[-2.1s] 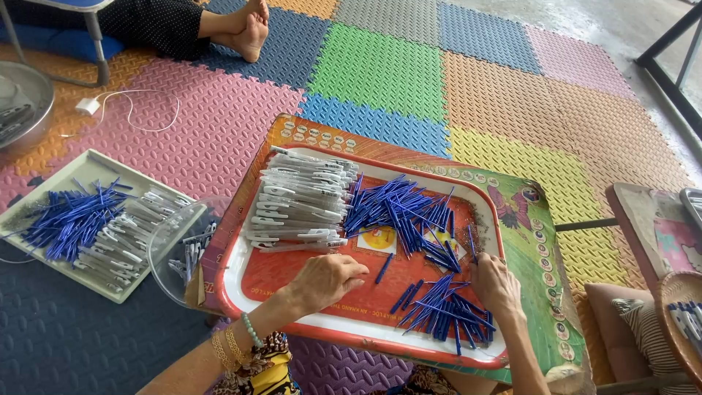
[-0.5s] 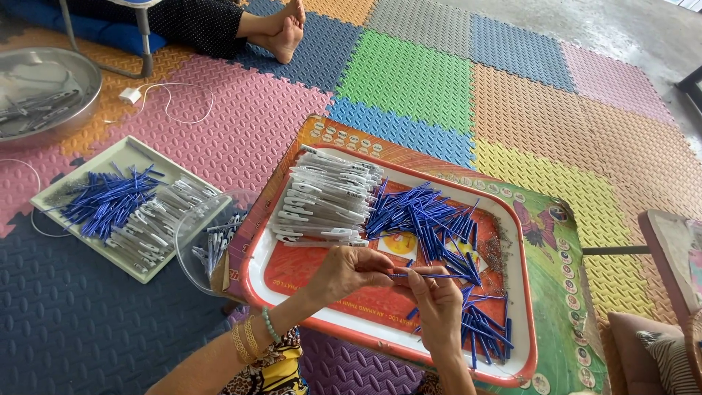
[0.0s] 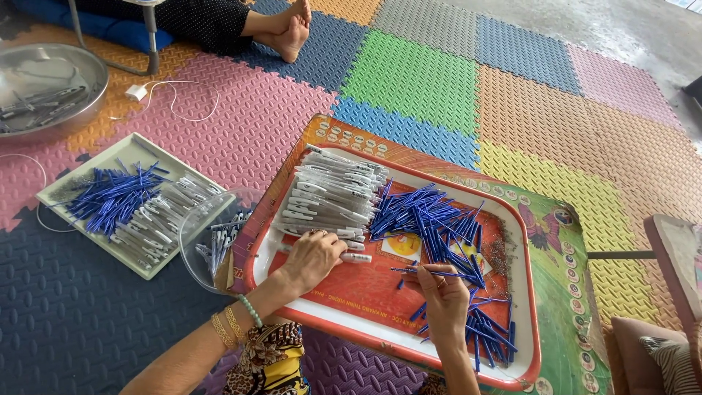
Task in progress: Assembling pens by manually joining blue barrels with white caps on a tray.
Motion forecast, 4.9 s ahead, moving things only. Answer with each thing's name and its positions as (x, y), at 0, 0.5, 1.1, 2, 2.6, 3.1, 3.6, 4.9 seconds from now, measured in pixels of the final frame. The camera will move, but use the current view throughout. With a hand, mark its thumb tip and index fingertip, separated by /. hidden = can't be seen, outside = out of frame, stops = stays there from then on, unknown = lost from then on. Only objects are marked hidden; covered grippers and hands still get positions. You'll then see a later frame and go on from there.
thin blue ink refill: (428, 272) (434, 272) (445, 258) hidden hidden hidden hidden hidden
clear pen barrel with white clip: (342, 257) (361, 263) (376, 267) (375, 253) (383, 255) (378, 269) stops
short blue pen plunger: (404, 278) (404, 278) (404, 278) (410, 263) (389, 293) (427, 263) (422, 265) (406, 261)
left hand: (340, 261)/(341, 249) (362, 268)/(361, 262) (371, 271)/(378, 261) (382, 270)/(387, 264) (393, 271)/(398, 267) (384, 274)/(385, 268) (377, 279)/(390, 264) (379, 279)/(392, 264)
right hand: (420, 273)/(421, 270) (424, 272)/(424, 267) (423, 263)/(419, 254) (411, 277)/(407, 267) (391, 294)/(379, 289) (449, 266)/(442, 251) (444, 267)/(438, 257) (409, 278)/(413, 256)

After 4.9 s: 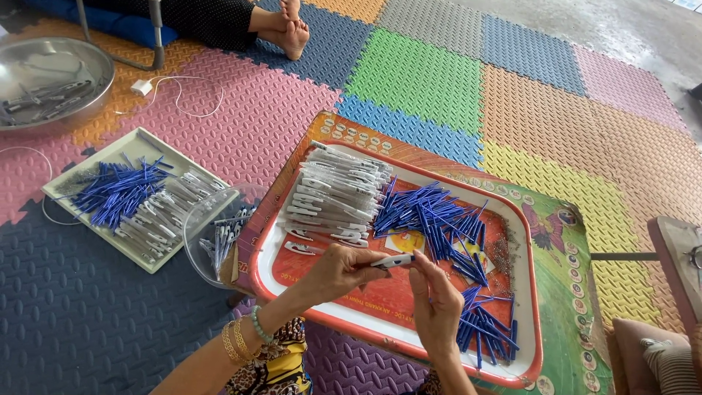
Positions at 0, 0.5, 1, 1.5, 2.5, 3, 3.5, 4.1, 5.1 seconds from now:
clear pen barrel with white clip: (384, 262) (378, 262) (177, 233) hidden hidden hidden hidden hidden hidden
thin blue ink refill: hidden hidden hidden hidden (527, 287) (505, 283) (509, 286) (474, 280) (430, 253)
left hand: (384, 276)/(397, 261) (377, 273)/(389, 256) (181, 239)/(187, 232) (214, 217)/(195, 197) (439, 269)/(439, 278) (443, 280)/(447, 274) (436, 278)/(439, 270) (431, 280)/(433, 274) (370, 250)/(370, 242)
right hand: (413, 275)/(417, 254) (414, 271)/(410, 252) (451, 268)/(450, 257) (429, 252)/(432, 244) (510, 286)/(504, 283) (490, 280)/(489, 277) (494, 282)/(492, 278) (458, 278)/(453, 275) (418, 252)/(416, 249)

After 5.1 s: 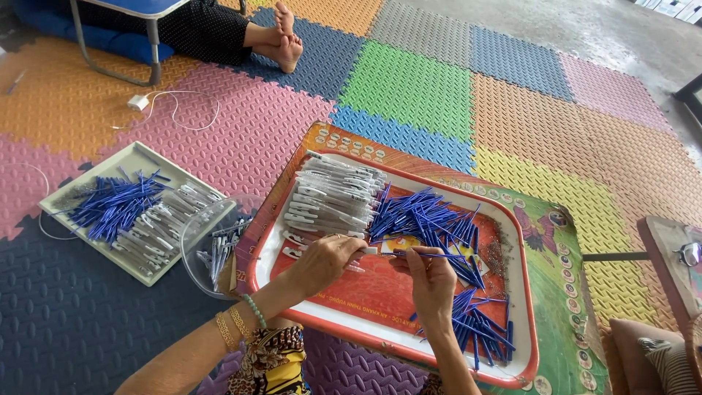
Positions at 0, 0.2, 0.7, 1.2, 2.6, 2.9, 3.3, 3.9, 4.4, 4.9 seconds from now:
clear pen barrel with white clip: (355, 251) (363, 251) (378, 241) (379, 247) (384, 258) (393, 261) (400, 265) (396, 276) (384, 273) (388, 275)
short blue pen plunger: hidden hidden hidden hidden (402, 281) (408, 284) (451, 275) (438, 271) (422, 271) (413, 275)
left hand: (364, 254)/(364, 246) (370, 257)/(373, 247) (378, 245)/(385, 237) (380, 256)/(387, 240) (398, 271)/(396, 271) (409, 275)/(407, 271) (403, 279)/(410, 257) (407, 285)/(418, 270) (394, 283)/(404, 267) (396, 284)/(404, 268)
right hand: (411, 254)/(409, 251) (422, 254)/(419, 250) (437, 254)/(437, 237) (474, 265)/(476, 262) (406, 293)/(402, 287) (410, 294)/(405, 285) (462, 274)/(447, 258) (441, 272)/(440, 274) (440, 272)/(435, 263) (419, 274)/(419, 268)

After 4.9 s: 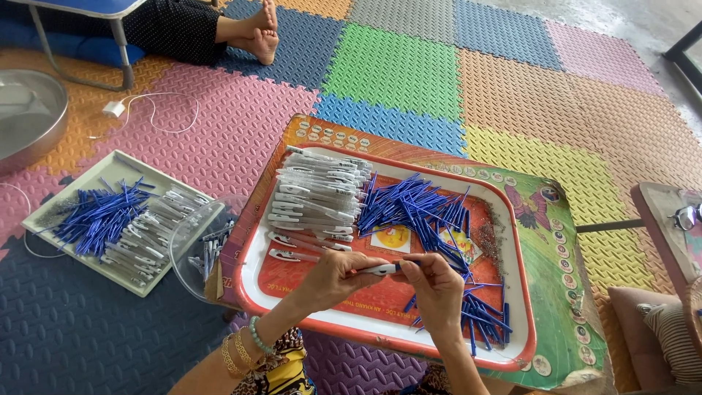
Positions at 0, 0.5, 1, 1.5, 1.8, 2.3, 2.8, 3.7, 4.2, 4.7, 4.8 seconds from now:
clear pen barrel with white clip: (373, 270) (372, 266) (148, 269) hidden hidden hidden hidden hidden hidden hidden hidden
thin blue ink refill: hidden hidden hidden hidden hidden hidden (465, 269) (428, 273) (419, 279) (421, 290) (421, 289)
clear pen barrel with white clip: (301, 257) (301, 257) (301, 257) (301, 257) (301, 257) (301, 257) (301, 257) (301, 257) (316, 267) (328, 235) (333, 238)
left hand: (381, 279)/(389, 261) (379, 278)/(387, 260) (148, 250)/(146, 238) (208, 250)/(198, 252) (182, 238)/(156, 227) (352, 252)/(359, 238) (398, 275)/(402, 267) (398, 284)/(400, 271) (316, 270)/(317, 262) (324, 227)/(320, 215) (327, 229)/(324, 216)
right hand: (404, 266)/(404, 260) (397, 274)/(394, 255) (451, 309)/(449, 293) (480, 291)/(473, 277) (465, 257)/(470, 253) (478, 273)/(468, 262) (465, 252)/(429, 259) (432, 262)/(407, 271) (427, 271)/(404, 276) (425, 286)/(403, 278) (426, 286)/(403, 277)

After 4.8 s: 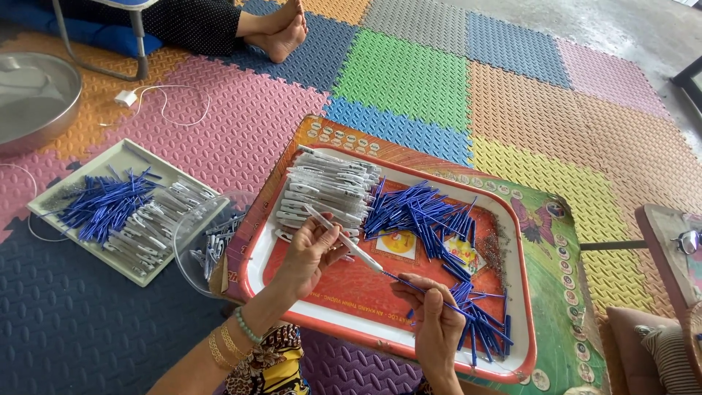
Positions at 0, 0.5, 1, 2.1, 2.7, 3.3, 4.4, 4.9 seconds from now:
clear pen barrel with white clip: (344, 239) (348, 247) (363, 264) (365, 257) (367, 265) (376, 276) stops
short blue pen plunger: hidden hidden hidden hidden (453, 274) (383, 305) (421, 274) (417, 270)
left hand: (336, 230)/(333, 217) (338, 240)/(336, 231) (352, 256)/(354, 254) (362, 270)/(371, 247) (370, 277)/(378, 257) (389, 295)/(382, 294) (376, 294)/(387, 270) (376, 291)/(384, 270)
right hand: (433, 293)/(410, 282) (427, 291)/(404, 267) (400, 287)/(385, 272) (501, 268)/(501, 269) (445, 261)/(446, 253) (388, 283)/(382, 269) (432, 276)/(431, 261) (423, 273)/(423, 258)

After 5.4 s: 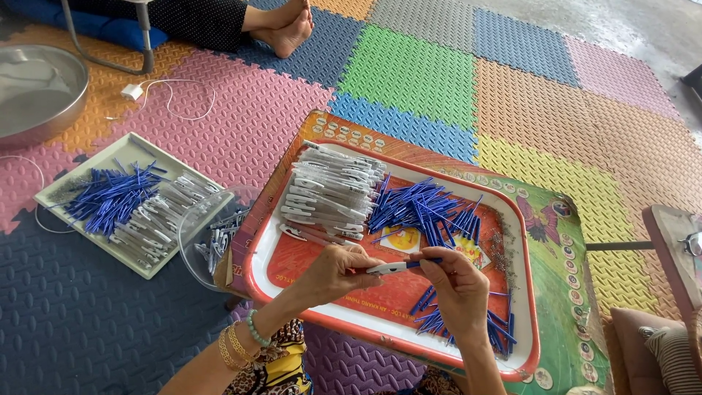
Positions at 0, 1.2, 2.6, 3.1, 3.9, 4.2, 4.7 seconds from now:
clear pen barrel with white clip: (380, 269) (377, 264) (360, 259) (358, 258) (354, 255) (356, 267) (191, 253)
short blue pen plunger: (420, 262) (415, 254) (395, 250) (394, 247) (374, 244) (285, 227) (193, 210)
left hand: (379, 285)/(388, 267) (377, 279)/(385, 265) (360, 274)/(367, 261) (361, 273)/(368, 259) (348, 261)/(359, 261) (352, 273)/(362, 273) (195, 240)/(195, 231)
right hand: (425, 265)/(424, 251) (410, 259)/(417, 247) (398, 252)/(404, 238) (395, 255)/(398, 241) (391, 266)/(391, 242) (374, 279)/(374, 256) (429, 237)/(432, 232)

